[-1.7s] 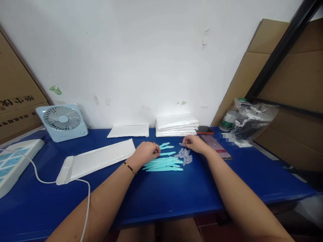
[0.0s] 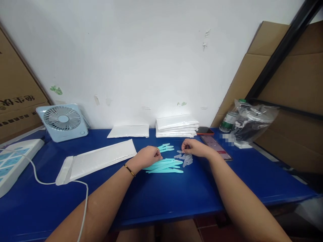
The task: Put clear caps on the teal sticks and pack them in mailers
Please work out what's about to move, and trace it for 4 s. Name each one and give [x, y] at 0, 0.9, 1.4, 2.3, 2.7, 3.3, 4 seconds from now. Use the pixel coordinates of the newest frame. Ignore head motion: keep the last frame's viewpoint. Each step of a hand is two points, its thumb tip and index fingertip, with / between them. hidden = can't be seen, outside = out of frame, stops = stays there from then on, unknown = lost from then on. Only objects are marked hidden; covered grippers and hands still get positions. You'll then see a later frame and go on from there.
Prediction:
left hand: [162, 157]/[159, 161] [163, 158]/[160, 156] [165, 154]/[162, 152] [158, 153]/[155, 155] [158, 154]/[156, 155] [162, 153]/[160, 150] [163, 158]/[161, 155]
right hand: [183, 151]/[183, 151] [179, 153]/[178, 153] [174, 152]/[173, 152] [179, 156]/[179, 155] [176, 152]/[177, 151] [173, 152]/[173, 151] [185, 160]/[184, 159]

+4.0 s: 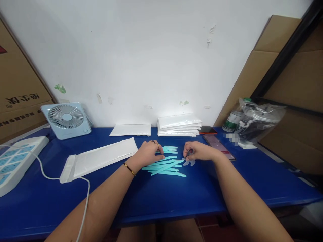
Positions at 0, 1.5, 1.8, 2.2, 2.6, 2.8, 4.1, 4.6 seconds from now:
clear plastic cap: hidden [189, 154] [186, 150] [183, 148] [181, 147] [179, 149] hidden hidden
left hand: [164, 157]/[162, 154] [170, 168]/[166, 165] [165, 156]/[163, 158] [164, 152]/[161, 153] [164, 151]/[161, 152] [165, 152]/[162, 153] [167, 156]/[165, 158] [162, 162]/[160, 162]
right hand: [187, 159]/[186, 158] [190, 158]/[188, 157] [189, 152]/[185, 152] [182, 149]/[179, 148] [183, 147]/[180, 146] [179, 148]/[176, 148] [175, 158]/[175, 157] [199, 163]/[196, 161]

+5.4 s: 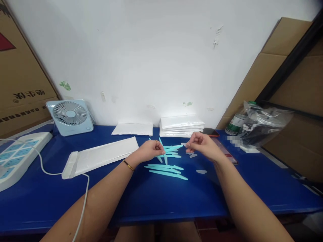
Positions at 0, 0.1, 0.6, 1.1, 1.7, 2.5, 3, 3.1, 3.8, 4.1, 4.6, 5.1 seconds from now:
teal stick: [164, 170] [164, 170] [164, 170] hidden hidden [162, 167] [169, 148] [169, 148] hidden hidden hidden hidden
teal stick: hidden hidden hidden hidden hidden hidden [159, 167] [159, 167] [164, 169] [168, 151] [170, 151] hidden
clear plastic cap: [201, 171] [201, 171] [201, 171] [201, 171] [201, 171] [201, 171] [201, 171] [201, 171] [201, 171] [201, 171] [201, 171] [196, 167]
clear plastic cap: hidden hidden hidden hidden hidden [185, 146] [185, 147] [185, 147] [185, 147] [184, 146] [177, 151] hidden
clear plastic cap: hidden hidden hidden [193, 156] [192, 152] [190, 148] [183, 144] [181, 145] hidden hidden hidden hidden
clear plastic cap: [184, 145] [182, 146] [179, 151] hidden hidden hidden hidden hidden hidden hidden hidden hidden
left hand: [167, 153]/[163, 154] [167, 154]/[163, 154] [167, 154]/[164, 154] [155, 156]/[165, 146] [176, 168]/[170, 162] [164, 162]/[163, 163] [166, 151]/[163, 151] [166, 151]/[164, 151] [162, 170]/[161, 168] [162, 155]/[161, 156] [164, 154]/[163, 154] [168, 173]/[166, 173]
right hand: [186, 145]/[191, 144] [184, 146]/[189, 145] [180, 151]/[184, 149] [194, 149]/[191, 147] [197, 155]/[190, 152] [190, 148]/[188, 146] [186, 143]/[187, 144] [184, 144]/[185, 146] [187, 148]/[187, 149] [185, 149]/[186, 149] [178, 154]/[177, 154] [199, 173]/[197, 171]

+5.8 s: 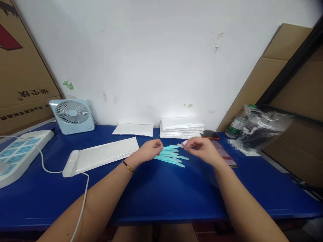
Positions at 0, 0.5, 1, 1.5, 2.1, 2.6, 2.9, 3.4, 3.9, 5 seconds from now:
white padded mailer: [102, 156] [102, 156] [102, 156] [102, 156] [102, 156] [102, 156] [102, 156] [102, 156] [102, 156] [128, 190]
bunch of teal sticks: [169, 156] [169, 156] [169, 156] [172, 158] [174, 151] [168, 157] [167, 153] [173, 146] [176, 152] [186, 165]
left hand: [164, 148]/[162, 151] [165, 149]/[163, 151] [165, 165]/[163, 144] [163, 164]/[162, 160] [172, 158]/[170, 151] [163, 158]/[167, 149] [158, 154]/[156, 155] [168, 136]/[168, 125] [175, 132]/[180, 133] [146, 197]/[133, 177]
right hand: [186, 150]/[186, 149] [183, 151]/[183, 151] [182, 170]/[177, 148] [178, 164]/[174, 159] [181, 137]/[173, 135] [171, 157]/[167, 146] [176, 154]/[176, 152] [166, 148]/[169, 152] [163, 158]/[165, 159] [186, 162]/[182, 159]

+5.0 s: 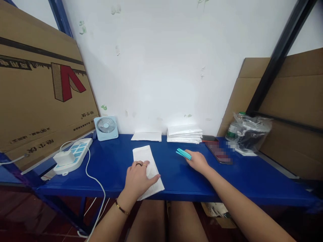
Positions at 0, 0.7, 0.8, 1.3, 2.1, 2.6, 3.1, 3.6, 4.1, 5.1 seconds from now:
white padded mailer: [147, 171] [149, 166] [151, 165] [157, 165] [154, 165] [162, 156] stops
bunch of teal sticks: [185, 155] [180, 158] [179, 158] [182, 162] [182, 163] [168, 175] [168, 175] [168, 175] [166, 174] [165, 176]
left hand: [159, 175]/[150, 165] [161, 178]/[159, 149] [162, 175]/[161, 148] [172, 170]/[174, 150] [173, 176]/[171, 151] [160, 166]/[176, 156] [162, 172]/[164, 165] [160, 166]/[159, 169] [160, 164]/[158, 167] [158, 172]/[159, 168]
right hand: [187, 156]/[184, 155] [189, 157]/[186, 156] [188, 156]/[185, 156] [183, 165]/[175, 153] [192, 146]/[184, 146] [186, 179]/[180, 169] [174, 179]/[172, 168] [175, 174]/[172, 168] [167, 186]/[163, 185] [177, 178]/[172, 175]

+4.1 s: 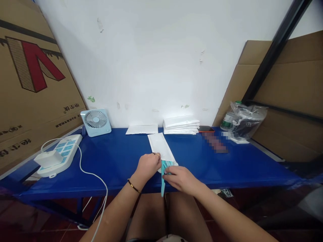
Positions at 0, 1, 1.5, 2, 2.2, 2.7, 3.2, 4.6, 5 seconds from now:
white padded mailer: [162, 150] [161, 151] [162, 148] [162, 144] [162, 149] [162, 159] [161, 160] [159, 157] [159, 157]
bunch of teal sticks: [166, 168] [164, 170] [165, 162] [165, 150] [162, 154] [167, 180] [164, 178] hidden hidden
left hand: [159, 159]/[157, 161] [157, 167]/[158, 163] [158, 171]/[158, 166] [155, 154]/[155, 155] [154, 157]/[154, 156] [158, 183]/[158, 184] [158, 185]/[160, 186] [153, 173]/[154, 168] [159, 178]/[159, 176]
right hand: [168, 180]/[162, 180] [176, 172]/[171, 168] [178, 158]/[176, 160] [182, 151]/[179, 153] [182, 155]/[179, 155] [177, 197]/[172, 184] [167, 178]/[167, 170] [171, 170]/[175, 172] [171, 173]/[170, 174]

